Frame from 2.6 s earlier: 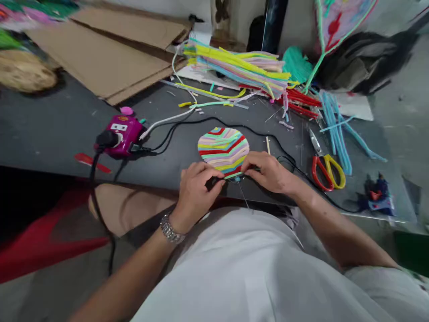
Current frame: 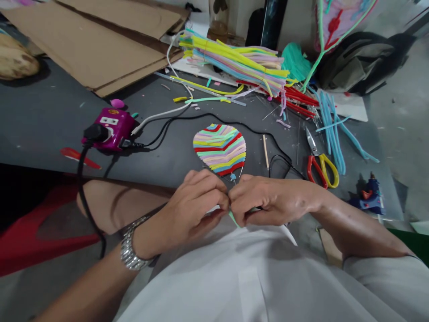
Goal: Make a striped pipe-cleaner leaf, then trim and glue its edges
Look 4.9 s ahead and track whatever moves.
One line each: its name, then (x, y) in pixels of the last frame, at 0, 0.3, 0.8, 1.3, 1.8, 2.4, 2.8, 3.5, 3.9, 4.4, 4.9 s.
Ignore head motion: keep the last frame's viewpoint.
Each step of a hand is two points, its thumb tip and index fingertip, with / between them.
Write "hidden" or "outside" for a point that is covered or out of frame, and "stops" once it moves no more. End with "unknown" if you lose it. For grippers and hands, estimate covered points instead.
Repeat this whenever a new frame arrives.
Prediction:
short mint-green pipe cleaner: (232, 216) (229, 180) (227, 172) (228, 171) stops
left hand: (223, 203)/(223, 212) (215, 178)/(216, 183) (216, 167)/(217, 172) (218, 170)/(218, 172) (228, 169)/(219, 173) (226, 169)/(221, 171) (227, 169)/(225, 170) (227, 169)/(224, 171) (228, 170)/(224, 171) (221, 168)/(223, 170) (223, 169)/(222, 171)
right hand: (245, 219)/(251, 232) (240, 174)/(241, 178) (234, 166)/(235, 167) (239, 166)/(239, 168) (239, 166)/(238, 168) (234, 169)/(239, 168) (234, 170)/(240, 169) (234, 168)/(240, 169) stops

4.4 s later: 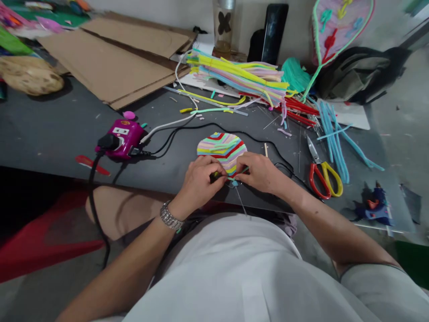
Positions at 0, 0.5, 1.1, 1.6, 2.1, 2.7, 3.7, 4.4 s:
short mint-green pipe cleaner: (232, 177) (232, 176) (249, 168) stops
longer mint-green pipe cleaner: (208, 110) (208, 110) (203, 109) (212, 150) (235, 197) (233, 208) (247, 119) (251, 116)
left hand: (224, 175)/(225, 177) (225, 176)/(224, 178) (200, 160)/(202, 164) (201, 162)/(196, 151) (225, 201)/(227, 205) (225, 206)/(227, 214) (208, 175)/(209, 177) (197, 171)/(199, 172)
right hand: (237, 175)/(239, 175) (238, 174)/(240, 175) (216, 108)/(211, 110) (231, 142)/(230, 147) (250, 193)/(244, 199) (245, 199)/(244, 210) (249, 124)/(248, 123) (235, 142)/(232, 145)

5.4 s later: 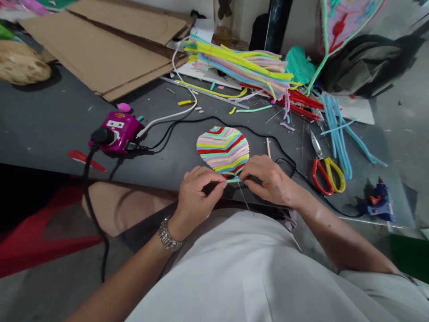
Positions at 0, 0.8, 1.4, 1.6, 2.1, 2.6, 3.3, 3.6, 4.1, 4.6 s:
left hand: (224, 182)/(225, 184) (222, 179)/(222, 182) (222, 179)/(222, 181) (221, 178)/(221, 181) (220, 180)/(220, 184) (226, 177)/(231, 176) (221, 178)/(227, 176) (222, 183)/(230, 178) stops
right hand: (248, 178)/(243, 184) (243, 171)/(243, 179) (242, 171)/(241, 177) (243, 171)/(239, 177) (244, 176)/(240, 184) (247, 175)/(242, 185) (241, 172)/(238, 180) (241, 172)/(237, 180) (239, 171)/(238, 179) (236, 171)/(237, 179)

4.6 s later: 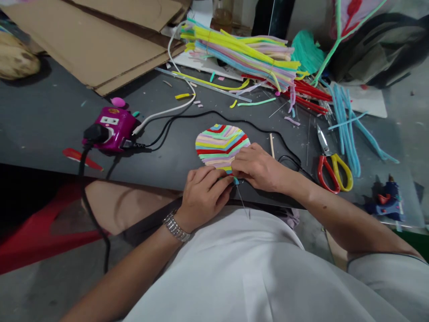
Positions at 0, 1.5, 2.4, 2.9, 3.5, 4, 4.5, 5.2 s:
left hand: (228, 186)/(233, 179) (229, 186)/(233, 183) (229, 186)/(232, 182) (228, 186)/(231, 182) (228, 186)/(233, 181) (221, 183)/(226, 178) (222, 185)/(223, 185) (221, 185)/(224, 185)
right hand: (238, 169)/(238, 177) (247, 179)/(236, 181) (245, 182)/(235, 179) (246, 180)/(237, 181) (255, 177)/(247, 179) (251, 180)/(244, 177) (249, 187)/(234, 177) (244, 187)/(234, 176)

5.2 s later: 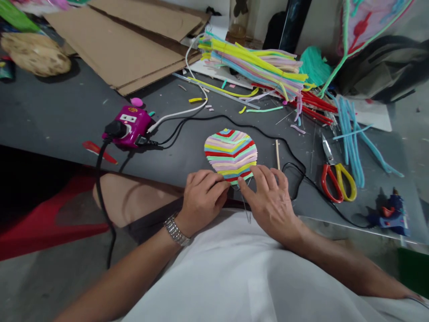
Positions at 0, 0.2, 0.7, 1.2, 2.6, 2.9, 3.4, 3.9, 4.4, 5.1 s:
striped pipe-cleaner leaf: (231, 155) (231, 155) (231, 155) (231, 155) (231, 155) (231, 155) (231, 155) (214, 142) (223, 135) (222, 149)
short mint-green pipe cleaner: (239, 182) (237, 182) (237, 181) (236, 183) (236, 185) (237, 184) (239, 186) (273, 160) (239, 185) (233, 195)
left hand: (226, 186)/(230, 186) (226, 187)/(231, 187) (224, 188)/(231, 187) (222, 191)/(228, 189) (225, 190)/(230, 188) (225, 191)/(231, 189) (224, 192)/(231, 185) (246, 205)/(247, 189) (239, 175)/(242, 161) (237, 185)/(241, 176)
right hand: (249, 189)/(239, 178) (250, 190)/(240, 181) (250, 191)/(241, 183) (251, 193)/(237, 184) (251, 190)/(241, 183) (239, 198)/(240, 186) (253, 199)/(244, 194) (293, 191)/(297, 174) (272, 203)/(270, 183) (256, 196)/(257, 189)

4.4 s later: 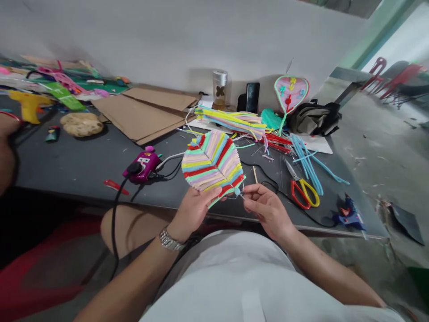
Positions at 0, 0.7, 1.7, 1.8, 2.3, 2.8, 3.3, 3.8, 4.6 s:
striped pipe-cleaner leaf: (212, 165) (212, 174) (206, 187) (206, 189) (206, 186) stops
short mint-green pipe cleaner: (224, 194) (221, 204) (217, 214) (217, 213) (226, 204) (224, 205) (221, 205) (222, 208) (220, 204)
left hand: (223, 186)/(226, 179) (223, 195)/(226, 191) (211, 219)/(214, 223) (206, 221)/(206, 231) (214, 217)/(223, 207) (213, 214)/(222, 209) (214, 209)/(222, 207) (218, 207)/(224, 206) (217, 210)/(224, 205)
right hand: (245, 201)/(245, 191) (236, 200)/(238, 198) (225, 203)/(232, 204) (224, 205)/(231, 204) (236, 203)/(234, 200) (243, 209)/(236, 209) (245, 206)/(237, 206) (244, 203)/(236, 205) (234, 192)/(231, 186)

